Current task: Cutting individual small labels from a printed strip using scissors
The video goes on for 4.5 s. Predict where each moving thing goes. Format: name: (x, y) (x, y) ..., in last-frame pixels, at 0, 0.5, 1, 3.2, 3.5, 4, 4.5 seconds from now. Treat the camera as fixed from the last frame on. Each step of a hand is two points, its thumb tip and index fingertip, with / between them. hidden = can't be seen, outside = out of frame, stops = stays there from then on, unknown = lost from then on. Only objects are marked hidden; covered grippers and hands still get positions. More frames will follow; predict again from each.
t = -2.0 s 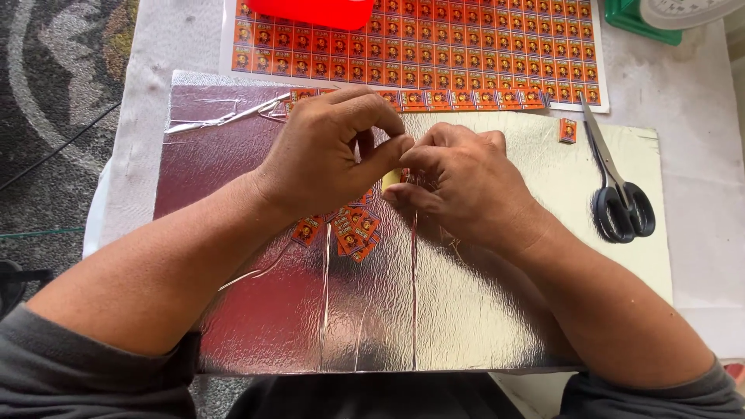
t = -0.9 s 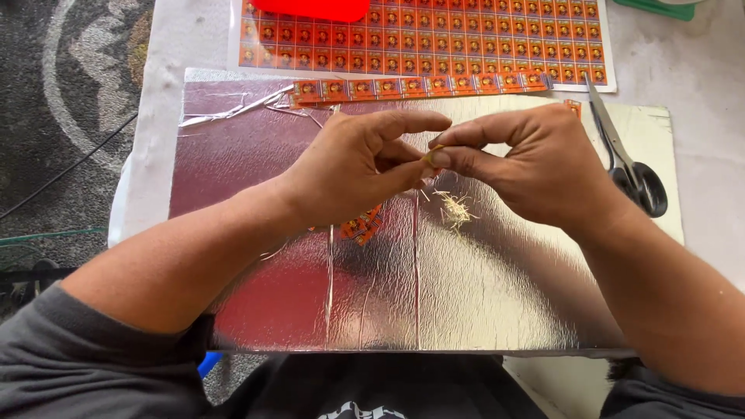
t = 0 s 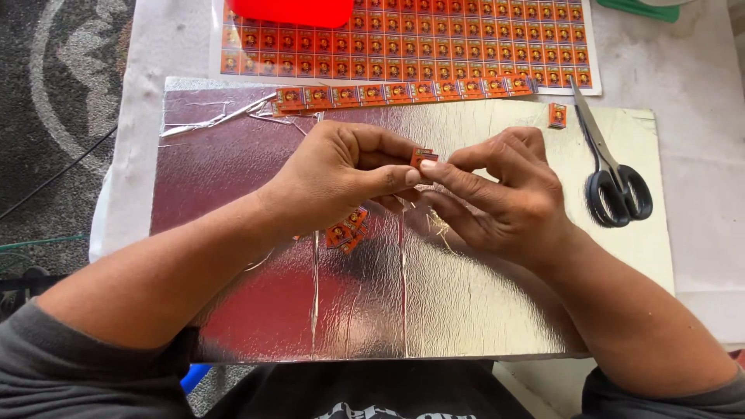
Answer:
black-handled scissors: (608, 166) (608, 166) (608, 166) (608, 166) (608, 166) (645, 172) (521, 191)
small orange label: (427, 161) (422, 168) (460, 164) (480, 154) stops
right hand: (427, 193)/(428, 165) (433, 180)/(446, 153) (451, 177)/(475, 173) (513, 394)/(524, 376) (633, 189)/(638, 152) (616, 202)/(646, 167) (526, 242)/(509, 182)

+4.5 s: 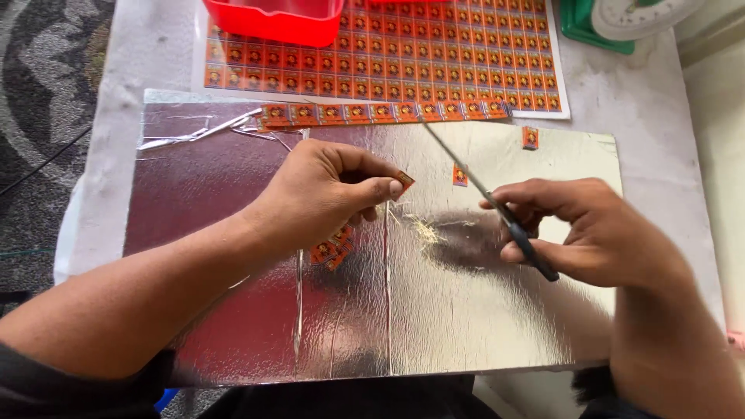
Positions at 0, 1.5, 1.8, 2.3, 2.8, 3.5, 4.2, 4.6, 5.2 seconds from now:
black-handled scissors: (501, 212) (473, 220) (471, 220) (471, 218) (468, 220) (470, 219) (469, 221) (508, 206) (552, 198)
small orange label: (403, 182) (411, 193) (411, 194) (411, 195) (411, 195) (411, 197) (413, 198) (403, 192) (403, 180)
left hand: (400, 187)/(407, 188) (410, 198)/(416, 194) (409, 198)/(416, 196) (410, 200)/(415, 198) (410, 201)/(416, 198) (410, 202)/(417, 201) (410, 204)/(415, 203) (402, 185)/(412, 192) (400, 178)/(406, 188)
right hand: (505, 259)/(488, 202) (481, 269)/(450, 221) (480, 269)/(448, 222) (478, 268)/(444, 222) (477, 268)/(446, 223) (477, 270)/(444, 225) (475, 273)/(446, 227) (513, 257)/(502, 207) (561, 230)/(552, 197)

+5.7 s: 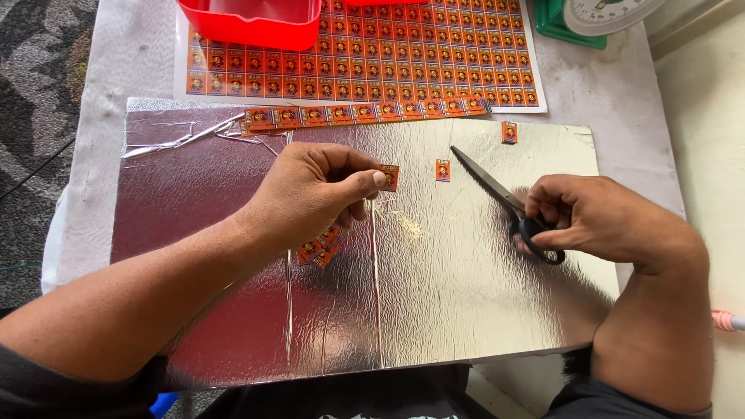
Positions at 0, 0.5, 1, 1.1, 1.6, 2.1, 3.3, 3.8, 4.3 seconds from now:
black-handled scissors: (516, 207) (530, 216) stops
small orange label: (388, 177) (390, 179) (390, 178) (392, 180) (407, 198) (406, 194) (409, 191) (408, 182) (421, 202)
small orange label: (442, 170) (442, 170) (442, 173) (437, 177) (413, 203) (409, 199) (410, 196) (408, 187) (430, 173)
left hand: (382, 178)/(390, 183) (385, 179)/(393, 182) (383, 179)/(392, 181) (384, 180)/(393, 185) (403, 208)/(410, 207) (398, 203)/(404, 203) (404, 204)/(412, 198) (398, 196)/(406, 190) (400, 218)/(414, 214)
right hand: (538, 247)/(538, 229) (477, 193)/(468, 185) (447, 185)/(441, 168) (445, 179)/(442, 168) (419, 203)/(418, 193) (414, 209)/(418, 196) (417, 208)/(418, 198) (420, 210)/(426, 193) (433, 203)/(437, 200)

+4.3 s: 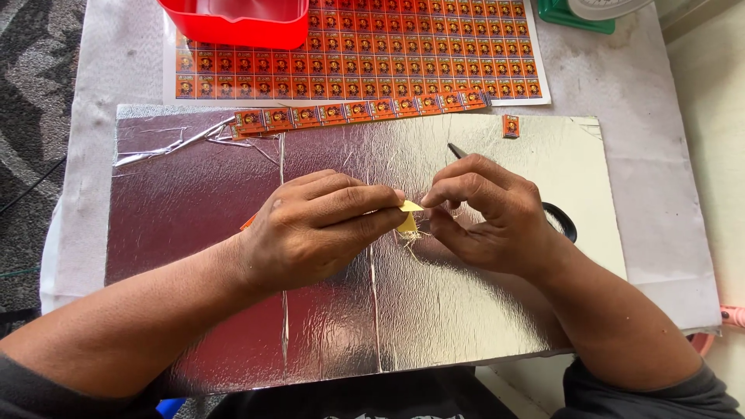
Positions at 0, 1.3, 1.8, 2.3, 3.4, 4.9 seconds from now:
black-handled scissors: (553, 216) (516, 203) (479, 227) (462, 248) (459, 252) (453, 247)
small orange label: (410, 206) (388, 196) (395, 209) stops
left hand: (387, 224)/(402, 218) (386, 200)/(395, 203) (388, 206)/(401, 217) (393, 209)/(406, 218) (392, 208)/(399, 220) (393, 209)/(398, 223)
right hand: (424, 205)/(428, 202) (537, 233)/(526, 198) (487, 280)/(469, 223) (475, 296)/(444, 241) (471, 300)/(438, 241) (462, 297)/(431, 241)

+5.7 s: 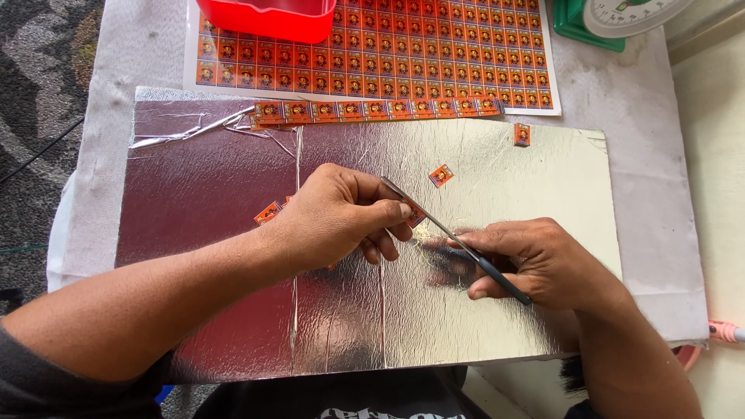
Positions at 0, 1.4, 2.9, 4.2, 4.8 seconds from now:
black-handled scissors: (464, 246) (537, 231) stops
small orange label: (413, 213) (406, 210) (525, 132) (524, 138) (528, 138)
left hand: (410, 208)/(412, 225) (410, 225)/(411, 221) (399, 205)/(410, 197) (402, 210)/(412, 201) (431, 275)/(391, 276)
right hand: (466, 298)/(437, 241) (544, 255)/(541, 248) (538, 128)/(535, 124) (536, 146)/(526, 119) (448, 293)/(483, 267)

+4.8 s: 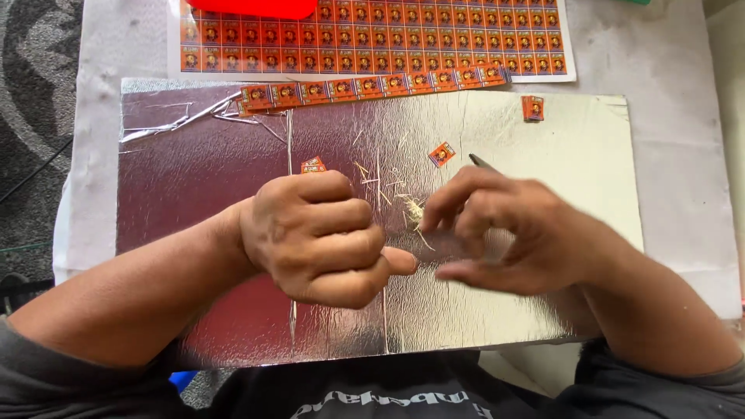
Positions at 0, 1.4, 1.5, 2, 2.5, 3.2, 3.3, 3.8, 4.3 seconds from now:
left hand: (421, 262)/(377, 264) (419, 238)/(386, 248) (418, 238)/(388, 247) (413, 240)/(376, 254) (400, 242)/(391, 243) (401, 239)/(389, 243) (409, 240)/(384, 245) (413, 243)/(385, 246) (412, 224)/(398, 225)
right hand: (442, 279)/(477, 252) (425, 250)/(424, 223) (423, 264)/(421, 230) (414, 255)/(442, 252) (419, 252)/(434, 251) (413, 257)/(436, 252) (414, 259)/(436, 256) (413, 258)/(451, 249) (444, 230)/(454, 243)

